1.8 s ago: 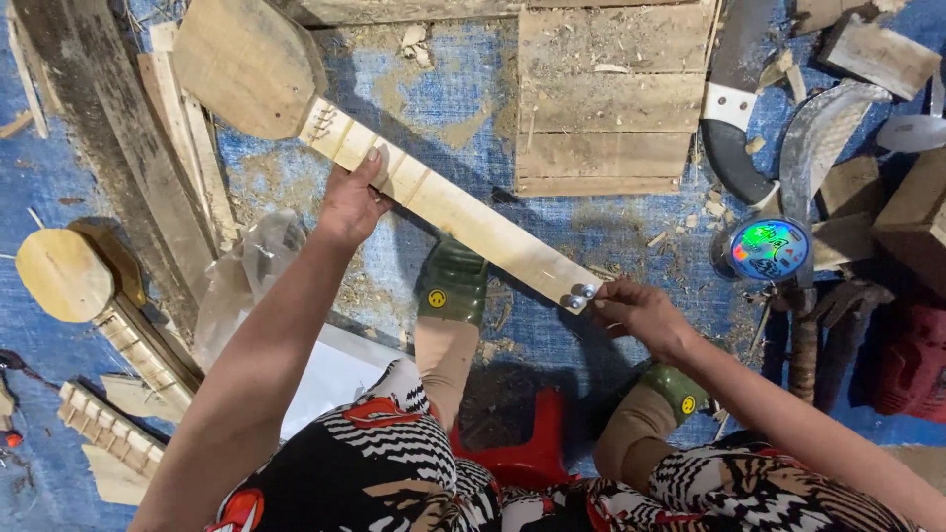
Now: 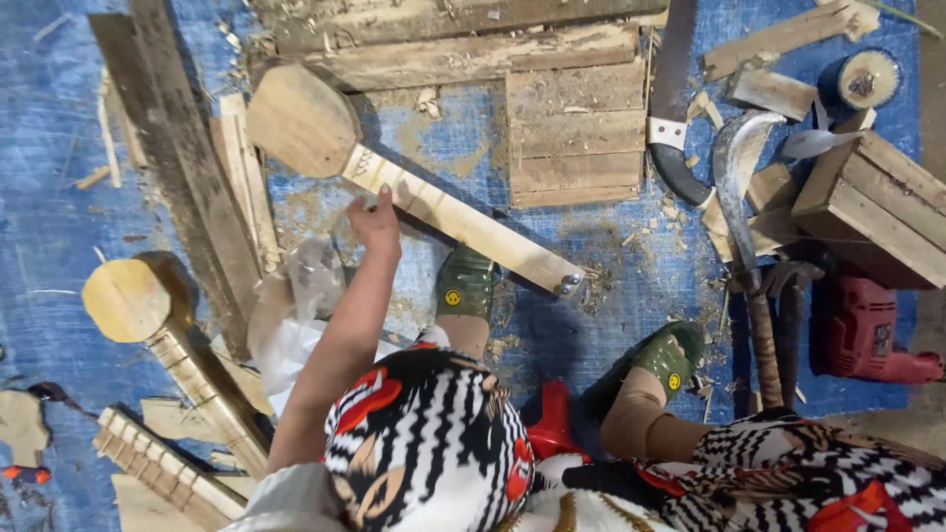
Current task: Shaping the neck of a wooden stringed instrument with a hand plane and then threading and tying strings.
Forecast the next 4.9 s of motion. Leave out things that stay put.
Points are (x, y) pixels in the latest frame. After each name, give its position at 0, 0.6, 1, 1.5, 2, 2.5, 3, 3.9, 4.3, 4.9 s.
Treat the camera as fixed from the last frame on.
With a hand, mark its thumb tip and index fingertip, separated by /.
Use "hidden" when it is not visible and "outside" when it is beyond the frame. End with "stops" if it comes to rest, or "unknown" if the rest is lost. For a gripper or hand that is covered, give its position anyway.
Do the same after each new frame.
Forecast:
wooden stringed instrument with pale neck and metal pegs: (402, 189) outside stops
round fishing line spool with blue label: hidden hidden outside (859, 352) (841, 272) outside outside outside outside (647, 282)
thin clear strand of fishing line: hidden hidden (886, 94) (775, 49) (685, 13) outside hidden hidden hidden hidden
left hand: (381, 183)/(357, 199) outside (714, 144)/(725, 149) unknown

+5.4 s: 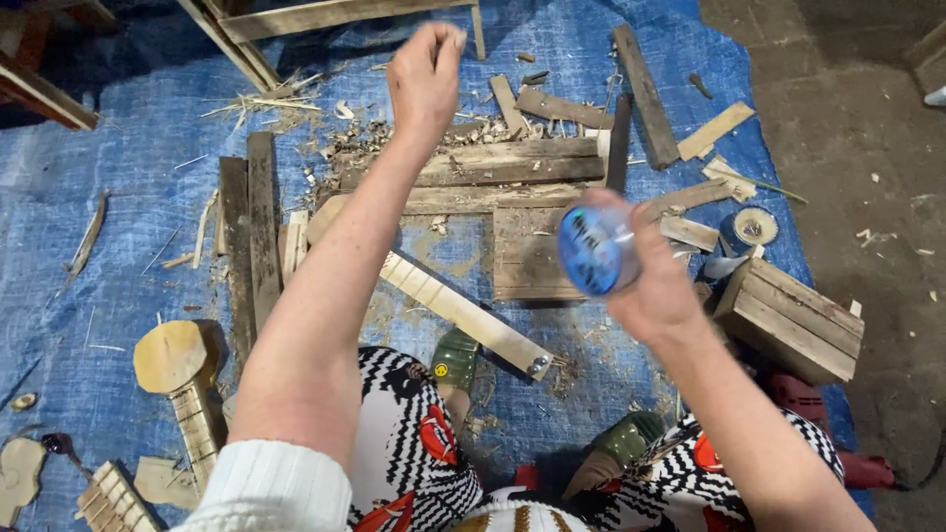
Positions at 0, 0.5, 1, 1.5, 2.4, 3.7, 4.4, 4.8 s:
round fishing line spool with blue label: (597, 248) (816, 151) (676, 179) (613, 235) (688, 187) hidden (715, 184) (689, 191)
left hand: (458, 40)/(463, 45) (608, 224)/(610, 227) (702, 235)/(701, 232) (659, 175)/(659, 166) (686, 249)/(690, 247) (669, 219)/(699, 236) (617, 199)/(611, 209) (677, 229)/(674, 234)
right hand: (641, 211)/(592, 191) (928, 131)/(831, 109) (731, 141)/(682, 151) (691, 183)/(624, 188) (745, 141)/(713, 175) (707, 156)/(659, 162) (813, 145)/(710, 138) (731, 160)/(682, 169)

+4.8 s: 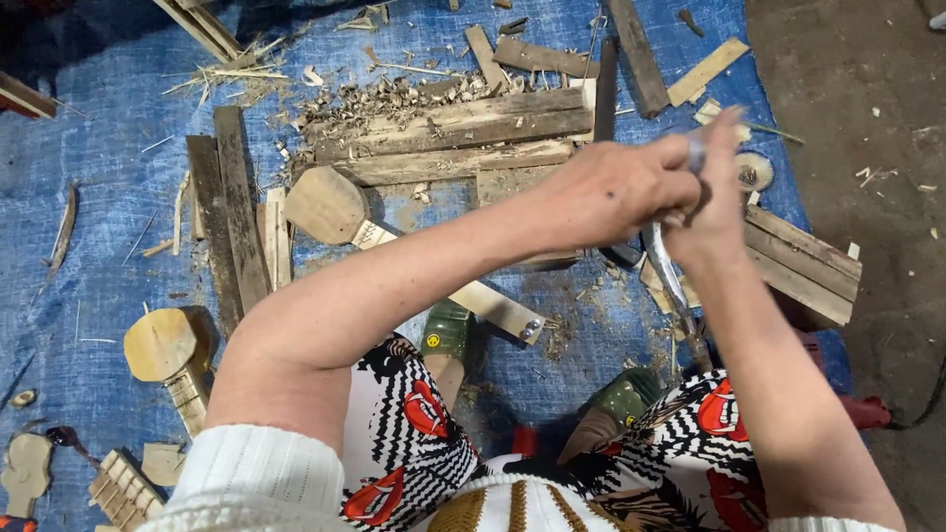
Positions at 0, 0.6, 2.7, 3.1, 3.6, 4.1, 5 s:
round fishing line spool with blue label: (689, 155) (643, 194) (752, 234) (486, 199) (528, 189) (516, 183) (465, 142)
left hand: (675, 197)/(672, 202) (613, 143)/(604, 158) (302, 205)/(301, 203) (491, 218)/(512, 177) (438, 243)/(442, 253) (398, 205)/(404, 213) (419, 214)/(426, 219)
right hand: (735, 120)/(681, 131) (747, 133)/(662, 156) (759, 267)/(769, 245) (547, 170)/(513, 190) (538, 181)/(543, 186) (513, 216)/(520, 181) (456, 215)/(453, 218)

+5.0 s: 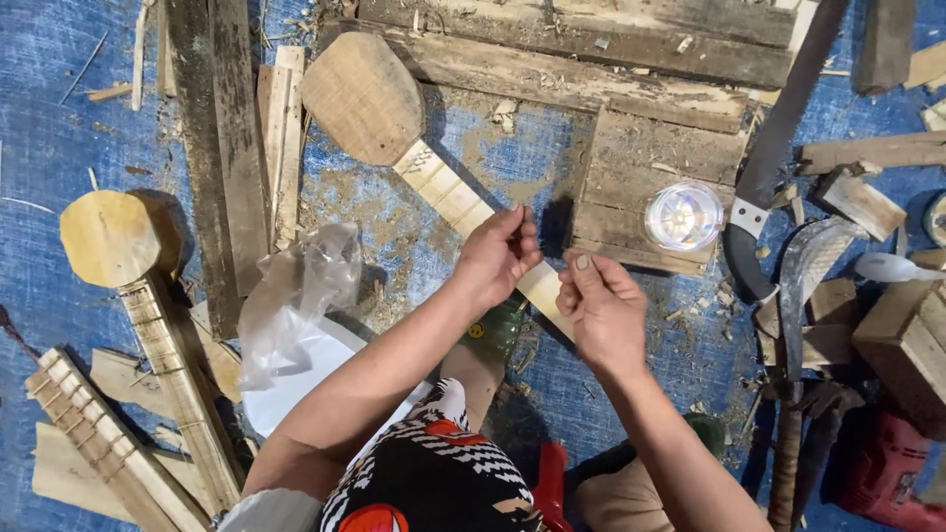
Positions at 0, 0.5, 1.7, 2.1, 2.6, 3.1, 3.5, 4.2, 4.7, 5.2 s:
thin clear strand of fishing line: (550, 257) (575, 277) (586, 247) (581, 245) (607, 268) (606, 269) (596, 273) stops
left hand: (518, 204)/(526, 214) (582, 295)/(580, 257) (555, 250)/(556, 236) (536, 223)/(527, 213) (530, 226)/(530, 191) (593, 373)/(628, 239) (576, 276)/(587, 268) (573, 269)/(572, 260) (577, 283)/(575, 264) (567, 268)/(581, 269)
right hand: (581, 257)/(573, 254) (544, 285)/(539, 289) (616, 263)/(608, 251) (636, 278)/(630, 278) (640, 296)/(626, 285) (621, 286)/(612, 278) (622, 292)/(604, 282) (600, 298)/(603, 277) (593, 281)/(583, 274) (609, 288)/(604, 274)

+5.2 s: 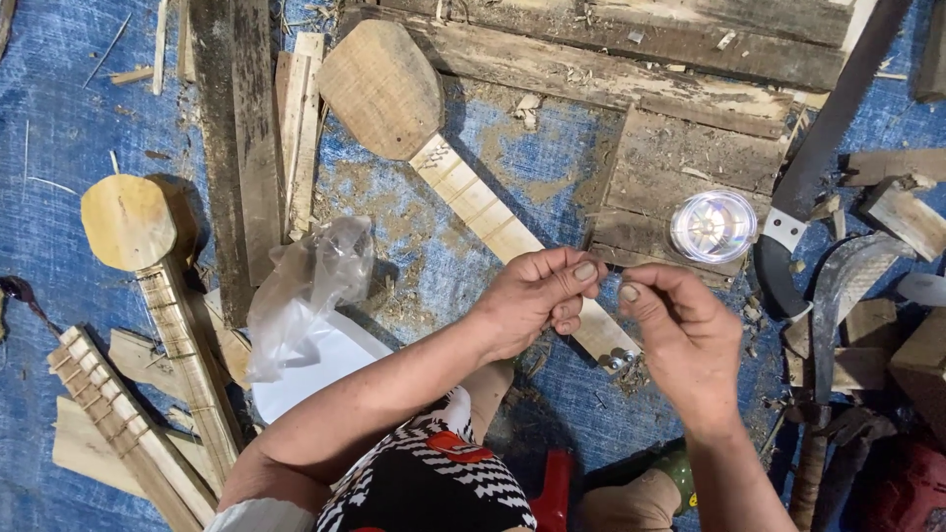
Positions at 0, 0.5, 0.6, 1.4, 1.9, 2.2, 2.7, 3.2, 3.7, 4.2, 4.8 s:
thin clear strand of fishing line: (613, 269) (614, 273) (613, 275) (613, 298) (595, 289) (599, 289) (604, 300) (609, 295) (607, 304) (595, 302) (583, 297)
left hand: (587, 266)/(602, 267) (596, 284)/(600, 285) (594, 290)/(596, 292) (598, 315)/(606, 312) (581, 299)/(583, 307) (587, 300)/(589, 302) (590, 289)/(600, 291) (594, 294)/(603, 290) (592, 311)/(595, 306) (583, 310)/(582, 307) (574, 308)/(575, 300)
right hand: (631, 289)/(626, 274) (638, 284)/(633, 268) (629, 284)/(627, 277) (617, 276)/(618, 290) (600, 293)/(597, 296) (610, 289)/(606, 297) (608, 301)/(609, 305) (619, 317)/(612, 311) (620, 316)/(611, 290) (619, 312)/(605, 290) (596, 303)/(586, 278)

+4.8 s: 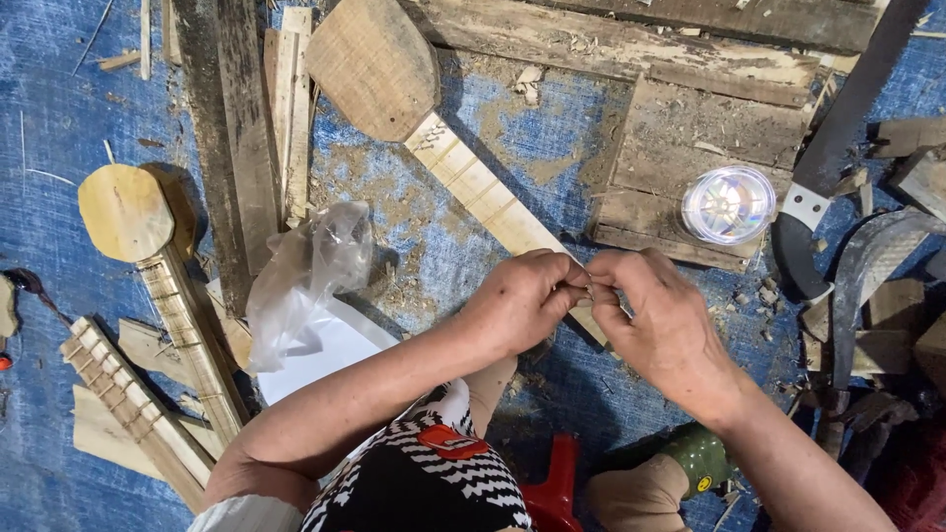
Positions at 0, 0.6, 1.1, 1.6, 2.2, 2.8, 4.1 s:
thin clear strand of fishing line: (588, 285) (596, 287) (603, 287) (608, 294) (610, 284) (627, 264) outside
left hand: (578, 297)/(580, 288) (580, 291)/(586, 285) (586, 279)/(590, 293) (590, 296)/(597, 290) (592, 285)/(595, 284) (607, 279)/(615, 274) (662, 530)/outside
right hand: (601, 292)/(591, 266) (617, 296)/(604, 278) (627, 280)/(623, 284) (623, 292)/(641, 285) (619, 283)/(642, 272) (656, 278)/(658, 245) outside

